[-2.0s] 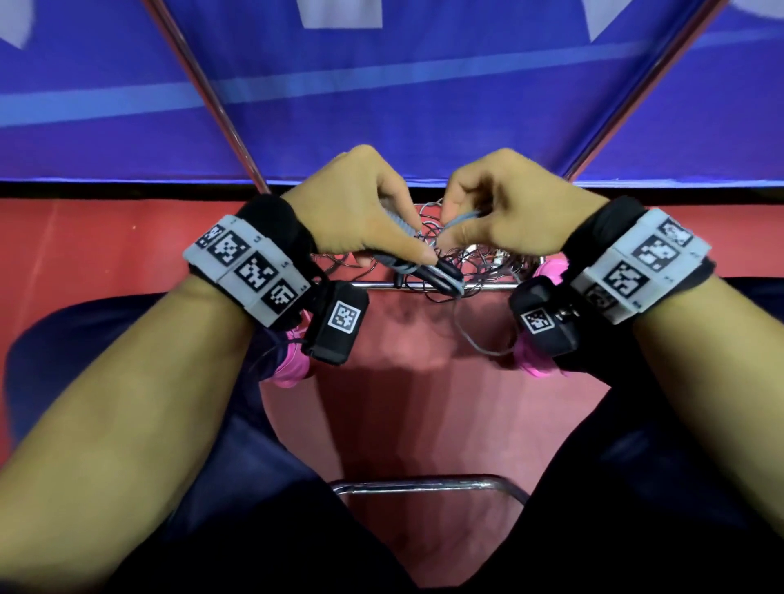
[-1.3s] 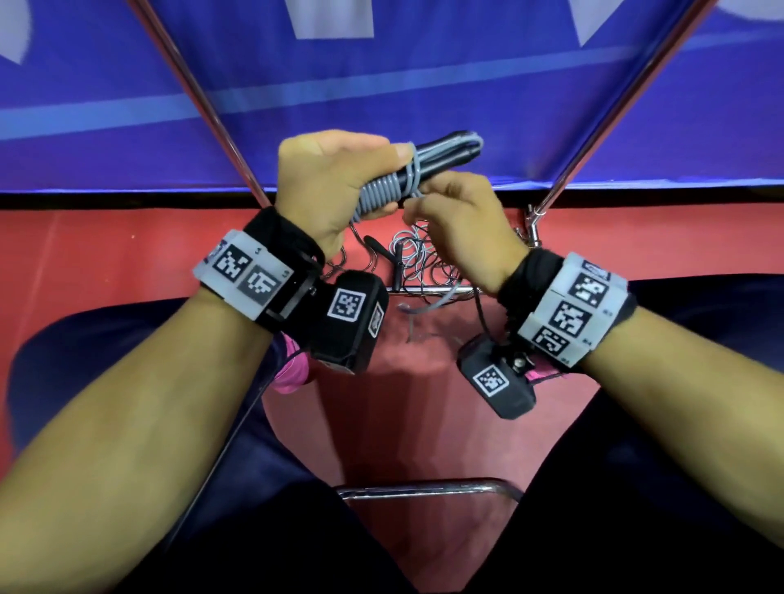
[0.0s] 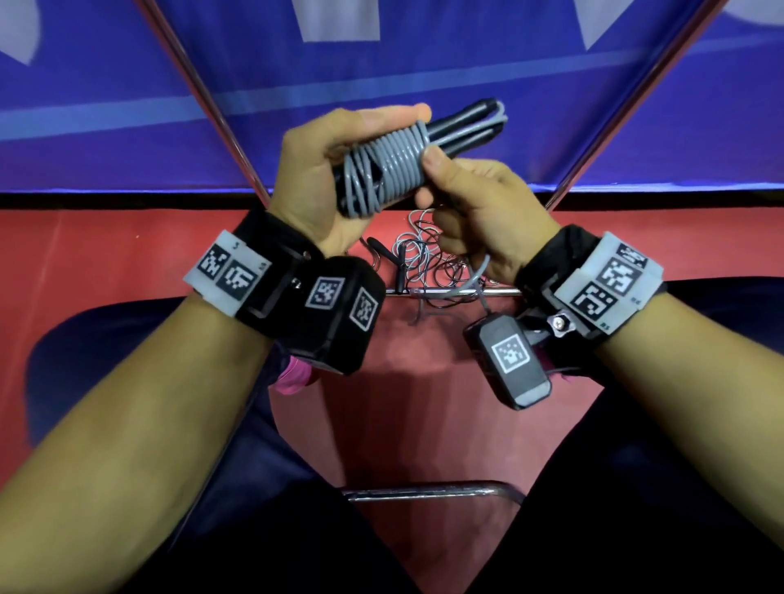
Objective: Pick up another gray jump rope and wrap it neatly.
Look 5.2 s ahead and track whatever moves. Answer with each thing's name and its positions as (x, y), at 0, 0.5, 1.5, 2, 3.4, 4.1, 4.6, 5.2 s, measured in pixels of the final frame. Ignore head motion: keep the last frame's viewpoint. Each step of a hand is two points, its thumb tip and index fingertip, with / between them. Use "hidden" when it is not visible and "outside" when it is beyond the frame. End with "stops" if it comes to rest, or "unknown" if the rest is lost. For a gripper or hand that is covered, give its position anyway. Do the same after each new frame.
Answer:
gray jump rope with black handles: (404, 159) (407, 180) (409, 195) (392, 192) (437, 258) (441, 241) (422, 211) (433, 208)
left hand: (384, 128)/(423, 135) (397, 132)/(406, 164) (412, 155)/(369, 221) (381, 131)/(350, 200) (466, 274)/(431, 247) (454, 205)/(457, 262) (422, 167)/(414, 212) (436, 165)/(406, 212)
right hand: (424, 155)/(427, 202) (415, 181)/(422, 230) (389, 211)/(419, 254) (394, 240)/(377, 234) (443, 236)/(487, 259) (471, 218)/(438, 183) (441, 199)/(445, 207) (432, 210)/(446, 251)

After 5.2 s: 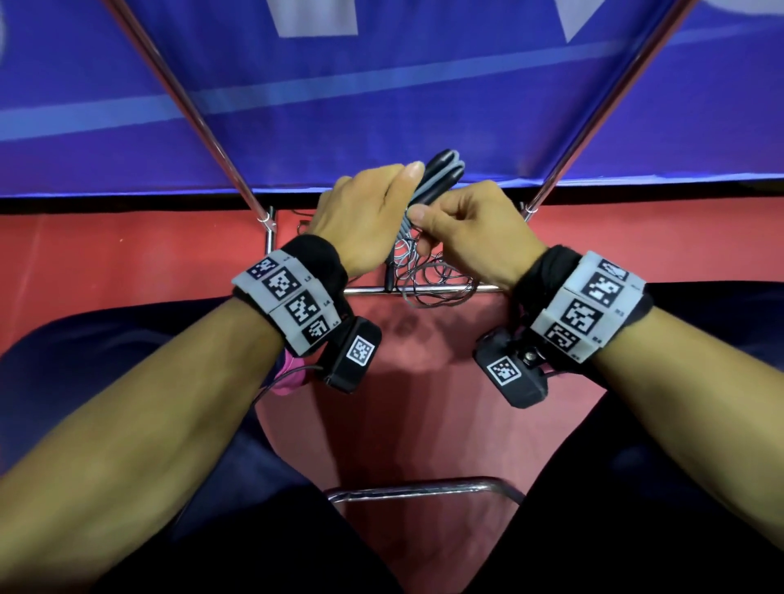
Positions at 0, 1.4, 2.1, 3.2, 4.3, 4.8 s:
gray jump rope with black handles: (413, 206) (428, 250) (397, 220) (400, 214) (400, 189) (390, 194)
left hand: (414, 162)/(386, 211) (448, 236)/(397, 261) (415, 177)/(411, 231) (397, 172)/(385, 209) (395, 129)/(399, 186) (383, 141)/(368, 197)
right hand: (412, 207)/(428, 250) (458, 189)/(483, 186) (428, 201)/(417, 210) (409, 197)/(412, 225) (364, 258)/(390, 206) (423, 213)/(430, 208)

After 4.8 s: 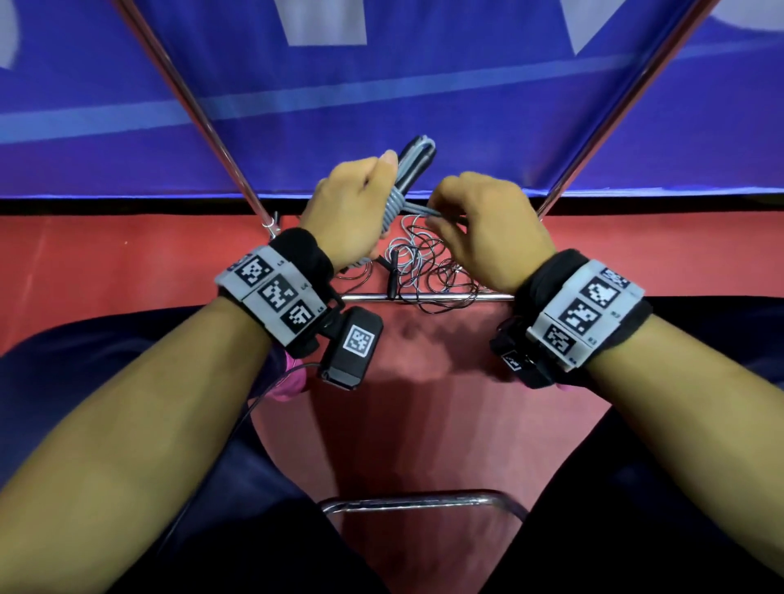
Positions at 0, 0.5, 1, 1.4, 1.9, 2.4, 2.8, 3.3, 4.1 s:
gray jump rope with black handles: (396, 202) (410, 210) (431, 266) (415, 266) (411, 259) (404, 224) (404, 219) (407, 220) (399, 211)
left hand: (390, 149)/(374, 204) (401, 189)/(376, 229) (461, 278)/(416, 271) (442, 226)/(417, 268) (438, 210)/(429, 268) (410, 181)/(384, 235) (413, 157)/(422, 188) (407, 181)/(375, 220) (413, 221)/(389, 209)
right hand: (428, 222)/(435, 217) (418, 242)/(427, 239) (441, 268)/(447, 244) (473, 170)/(473, 157) (433, 219)/(415, 214) (427, 205)/(442, 209) (412, 207)/(424, 226) (425, 237)/(428, 260) (433, 219)/(443, 209)

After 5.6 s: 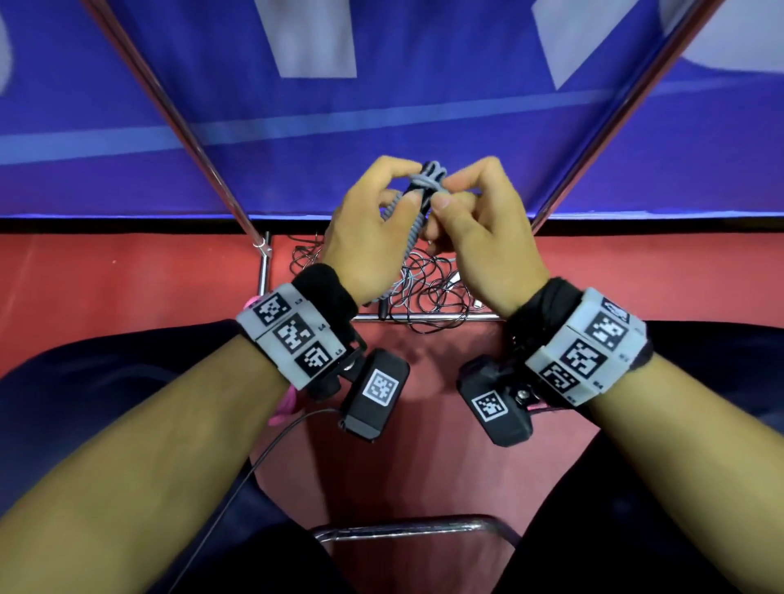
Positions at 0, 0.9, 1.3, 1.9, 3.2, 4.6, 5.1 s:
gray jump rope with black handles: (416, 223) (425, 217) (427, 225) (425, 220) (418, 230) (414, 251) (418, 235)
left hand: (418, 191)/(429, 176) (421, 177)/(436, 173) (431, 184)/(432, 194) (425, 184)/(421, 186) (429, 242)/(449, 211) (412, 258)/(398, 259) (462, 246)/(459, 217)
right hand: (441, 196)/(450, 196) (454, 206)/(456, 193) (462, 205)/(461, 204) (444, 207)/(446, 213) (423, 216)/(443, 193) (403, 286)/(434, 290) (420, 193)/(423, 212)

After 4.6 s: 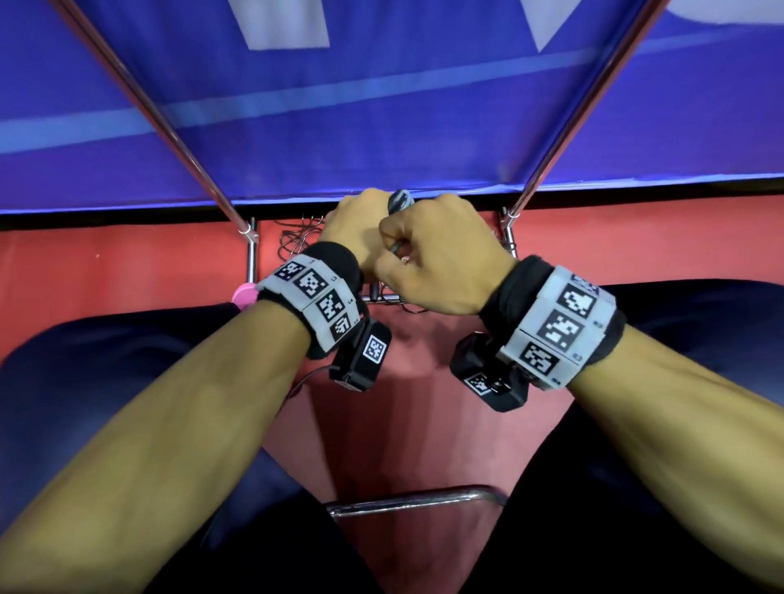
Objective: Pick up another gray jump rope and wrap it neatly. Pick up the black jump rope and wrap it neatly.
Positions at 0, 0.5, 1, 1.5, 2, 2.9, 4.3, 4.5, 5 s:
gray jump rope with black handles: (397, 227) (397, 208) (367, 204) (349, 22) outside outside outside stops
left hand: (395, 234)/(380, 235) (443, 217)/(441, 189) (387, 121)/(398, 153) unknown
right hand: (383, 260)/(415, 263) (395, 163)/(400, 182) (377, 70)/(397, 65) unknown

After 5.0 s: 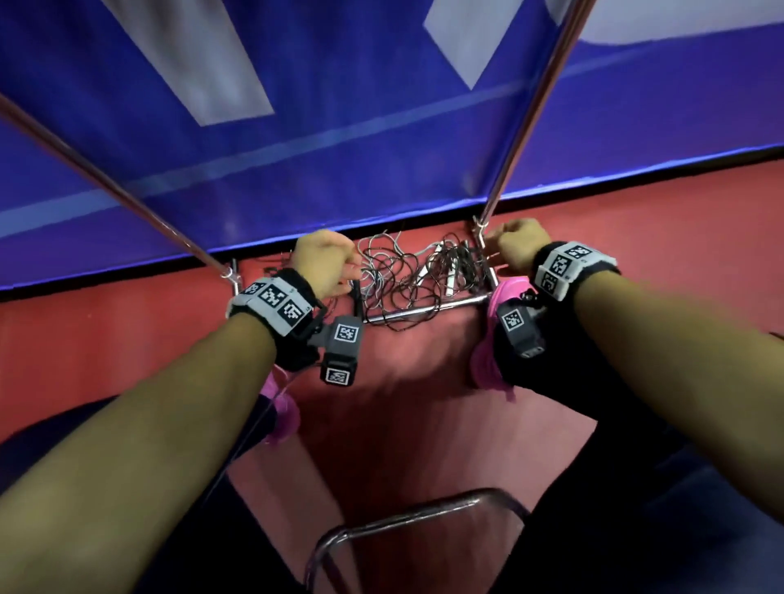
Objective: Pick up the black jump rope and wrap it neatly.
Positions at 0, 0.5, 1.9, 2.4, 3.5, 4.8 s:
black jump rope: (468, 263) (467, 263) (357, 204) (317, 232) (237, 202) (269, 237)
left hand: (350, 251)/(356, 246) (421, 267)/(425, 265) (256, 228)/(321, 250) (362, 315)/(350, 331) (33, 175)/(3, 210) (172, 210)/(168, 232)
right hand: (490, 246)/(484, 248) (473, 268)/(478, 265) (403, 123)/(410, 158) (379, 158)/(364, 163) (297, 296)/(364, 294) (488, 264)/(471, 224)

